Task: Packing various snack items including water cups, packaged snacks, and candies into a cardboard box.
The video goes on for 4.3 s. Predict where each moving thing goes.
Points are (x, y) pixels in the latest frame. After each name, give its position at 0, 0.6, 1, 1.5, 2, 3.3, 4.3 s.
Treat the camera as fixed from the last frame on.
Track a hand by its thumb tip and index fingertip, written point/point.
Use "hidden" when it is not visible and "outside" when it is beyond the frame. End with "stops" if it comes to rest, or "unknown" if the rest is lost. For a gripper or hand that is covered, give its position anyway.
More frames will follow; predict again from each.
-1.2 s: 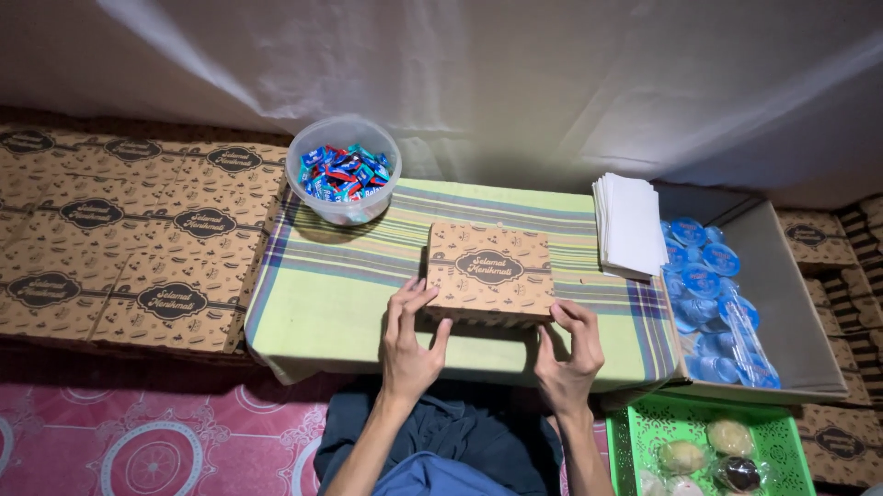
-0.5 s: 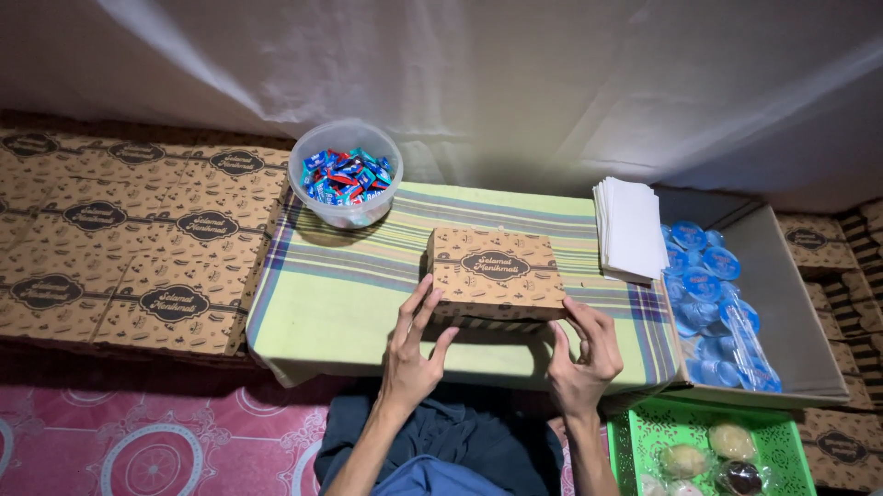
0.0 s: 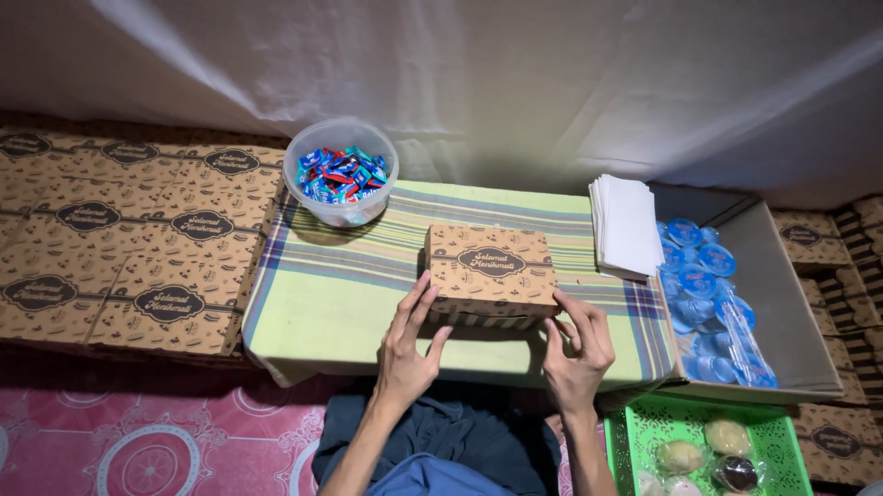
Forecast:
brown printed cardboard snack box: (490, 270) (486, 272) (489, 272) (487, 271) (485, 272) (481, 266) (498, 289)
left hand: (445, 332)/(435, 284) (437, 323)/(431, 293) (434, 325)/(431, 288) (439, 321)/(429, 291) (432, 321)/(424, 293) (463, 249)/(463, 213) (444, 267)/(438, 256)
right hand: (549, 323)/(559, 291) (538, 328)/(552, 296) (540, 325)/(553, 291) (538, 329)/(552, 299) (536, 331)/(548, 297) (485, 267)/(480, 226) (540, 286)/(551, 244)

